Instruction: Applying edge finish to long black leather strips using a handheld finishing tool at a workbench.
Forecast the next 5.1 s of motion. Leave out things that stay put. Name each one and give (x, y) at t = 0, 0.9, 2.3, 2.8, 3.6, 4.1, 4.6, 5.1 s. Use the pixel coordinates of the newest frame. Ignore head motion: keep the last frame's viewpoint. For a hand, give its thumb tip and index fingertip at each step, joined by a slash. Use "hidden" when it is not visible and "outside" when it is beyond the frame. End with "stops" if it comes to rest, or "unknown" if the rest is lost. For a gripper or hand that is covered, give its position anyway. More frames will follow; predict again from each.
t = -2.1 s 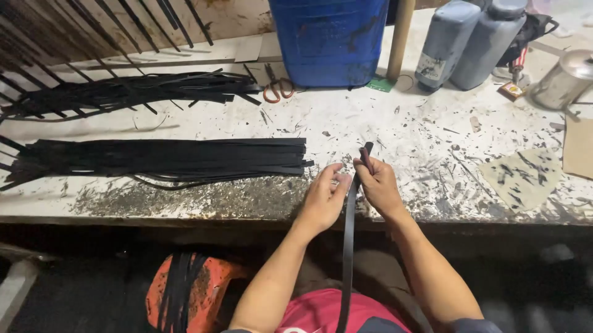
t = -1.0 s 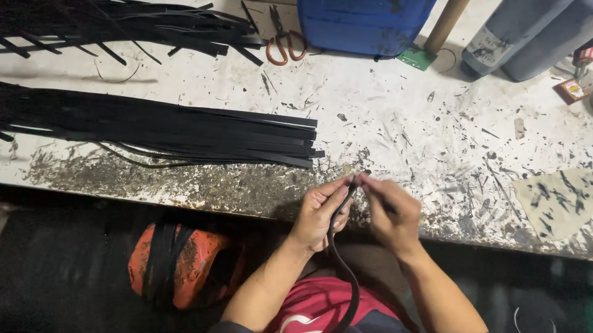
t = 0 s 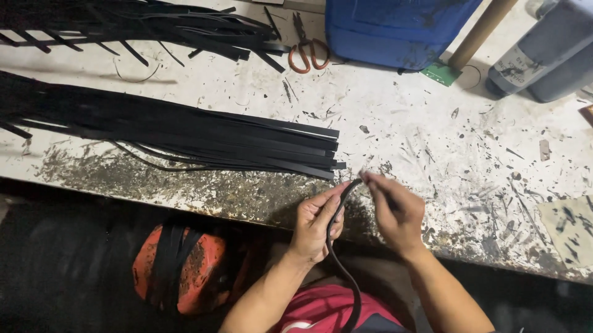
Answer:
small reddish-brown finishing tool: (372, 183) (338, 208) (344, 204) (354, 191) (348, 198) (367, 177) (379, 177) (377, 173)
left hand: (337, 197)/(345, 182) (336, 197)/(344, 183) (343, 195)/(351, 179) (345, 196)/(353, 188) (347, 199)/(358, 195) (346, 202)/(355, 191) (348, 203)/(360, 189) (350, 199)/(362, 183)
right hand: (370, 184)/(363, 174) (347, 220)/(338, 209) (347, 212)/(338, 205) (355, 193)/(344, 186) (351, 205)/(344, 196) (361, 178)/(353, 170) (373, 181)/(367, 172) (380, 174)/(369, 173)

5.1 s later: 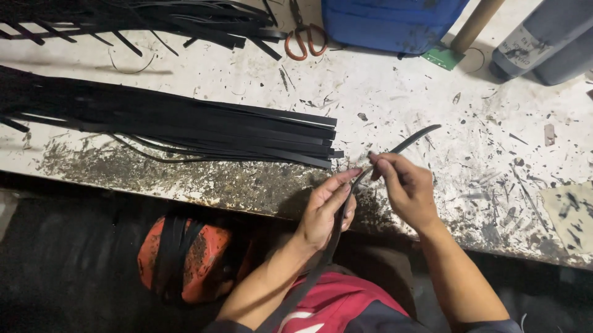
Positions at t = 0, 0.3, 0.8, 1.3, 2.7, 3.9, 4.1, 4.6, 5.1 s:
long black leather strip: (335, 235) (335, 233) (331, 235) (328, 238) (334, 225) (332, 227) (334, 229) (336, 222) (334, 220)
small reddish-brown finishing tool: (374, 159) (350, 189) (377, 155) (380, 156) (358, 161) (339, 209) (349, 193) (354, 189) (323, 238)
left hand: (348, 186)/(360, 170) (350, 191)/(358, 185) (348, 192)/(359, 182) (348, 192)/(357, 180) (354, 177)/(363, 175) (362, 169)/(368, 153) (365, 158)/(368, 147) (367, 160)/(376, 146) (370, 152)/(378, 139)
right hand: (378, 160)/(366, 159) (354, 191)/(339, 181) (379, 157)/(368, 153) (385, 155)/(373, 152) (358, 160)/(350, 158) (341, 213)/(334, 205) (350, 197)/(346, 190) (361, 194)/(348, 188) (324, 238)/(315, 233)

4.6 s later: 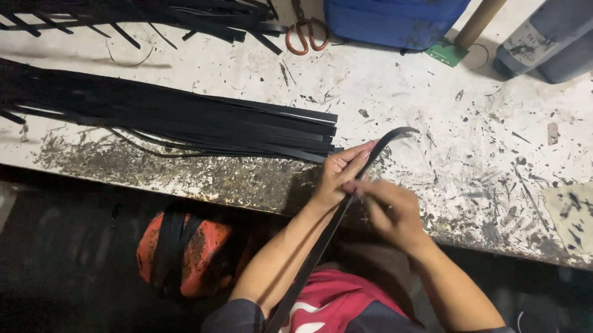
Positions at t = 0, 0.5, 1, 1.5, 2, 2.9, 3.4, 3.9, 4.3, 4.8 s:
long black leather strip: (335, 220) (333, 218) (339, 214) (343, 209) (346, 204) (350, 203) (350, 201) (353, 197) (354, 189) (356, 183)
small reddish-brown finishing tool: (353, 187) (320, 236) (361, 176) (336, 206) (356, 192) (341, 210) (355, 194) (329, 232) (341, 205) (354, 182)
left hand: (367, 158)/(376, 144) (370, 149)/(378, 136) (368, 160)/(377, 158) (355, 179)/(364, 180) (358, 180)/(366, 174) (358, 180)/(368, 174) (358, 183)/(367, 174) (364, 176)/(372, 170) (362, 161)/(371, 155) (344, 191)/(347, 209)
right hand: (360, 192)/(347, 186) (322, 236)/(313, 231) (367, 177)/(355, 177) (340, 210)/(334, 202) (359, 199)/(351, 195) (347, 216)/(340, 213) (365, 202)/(355, 193) (340, 236)/(327, 231) (349, 208)/(343, 203) (355, 184)/(352, 180)

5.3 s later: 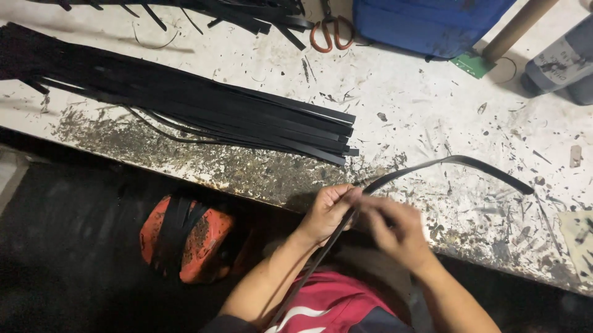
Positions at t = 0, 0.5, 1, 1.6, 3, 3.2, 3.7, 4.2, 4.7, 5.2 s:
long black leather strip: (368, 190) (369, 192) (368, 186) (371, 182) (372, 175) (383, 175) (370, 180) stops
small reddish-brown finishing tool: (358, 200) (377, 180) (335, 227) (363, 193) (346, 208) (360, 197) (340, 213) (349, 208) (360, 195) (325, 243)
left hand: (360, 189)/(359, 205) (364, 187)/(360, 206) (361, 185)/(363, 198) (363, 179)/(360, 194) (379, 157)/(375, 175) (365, 160)/(369, 174) (351, 187)/(352, 201) (352, 181)/(353, 193) (354, 183)/(360, 201) (361, 177)/(368, 191)
right hand: (365, 210)/(355, 203) (384, 187)/(375, 177) (351, 237)/(333, 226) (367, 197)/(362, 189) (350, 207)/(341, 201) (363, 198)/(355, 193) (348, 218)/(340, 209) (349, 215)/(345, 212) (375, 207)/(366, 194) (340, 251)/(325, 244)

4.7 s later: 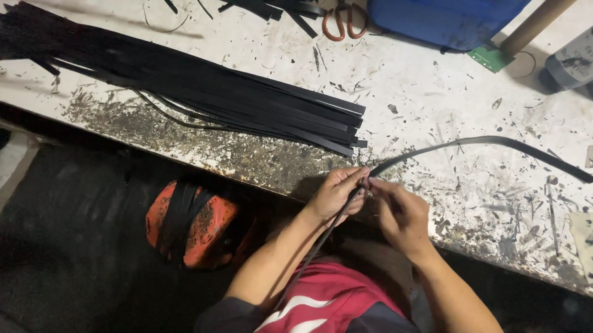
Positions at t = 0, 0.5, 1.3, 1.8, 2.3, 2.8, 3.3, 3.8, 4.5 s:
long black leather strip: (379, 169) (380, 167) (383, 161) (386, 158) (386, 153) (397, 164) (389, 158) (388, 155) (386, 150)
small reddish-brown finishing tool: (368, 184) (330, 230) (337, 219) (375, 180) (329, 226) (363, 194) (328, 226) (359, 196) (313, 261)
left hand: (362, 172)/(367, 190) (369, 165)/(376, 180) (378, 157)/(371, 178) (378, 154)/(374, 174) (377, 150)/(373, 171) (377, 155)/(381, 170) (375, 161)/(394, 155) (379, 157)/(385, 162) (382, 143)/(375, 162)
right hand: (382, 196)/(374, 183) (345, 239)/(330, 231) (347, 222)/(331, 216) (379, 185)/(374, 175) (342, 232)/(327, 228) (365, 195)/(360, 191) (341, 234)/(326, 227) (377, 211)/(354, 197) (334, 272)/(309, 260)

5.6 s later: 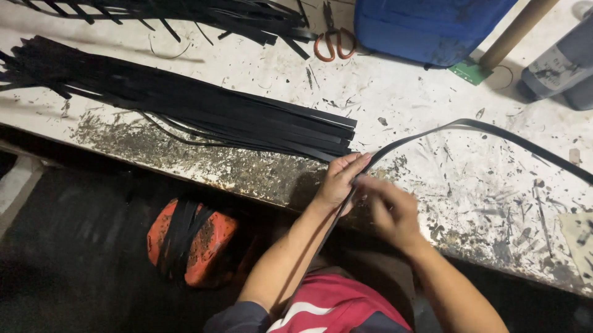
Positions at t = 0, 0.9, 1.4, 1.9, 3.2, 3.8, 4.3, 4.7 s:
long black leather strip: (383, 152) (380, 149) (393, 145) (382, 148) (383, 145) (383, 144) (385, 141) (382, 145)
small reddish-brown finishing tool: (362, 181) (328, 231) (361, 190) (369, 176) (360, 180) (363, 173) (337, 214) (324, 223)
left hand: (367, 158)/(376, 155) (372, 148)/(375, 160) (350, 190)/(351, 211) (352, 192)/(348, 207) (359, 171)/(359, 187) (360, 171)/(359, 182) (359, 169)/(358, 184) (353, 163)/(355, 178)
right hand: (370, 191)/(358, 182) (333, 234)/(330, 226) (367, 192)/(364, 186) (374, 188)/(371, 174) (364, 190)/(359, 181) (365, 178)/(357, 174) (342, 223)/(332, 218) (334, 233)/(325, 220)

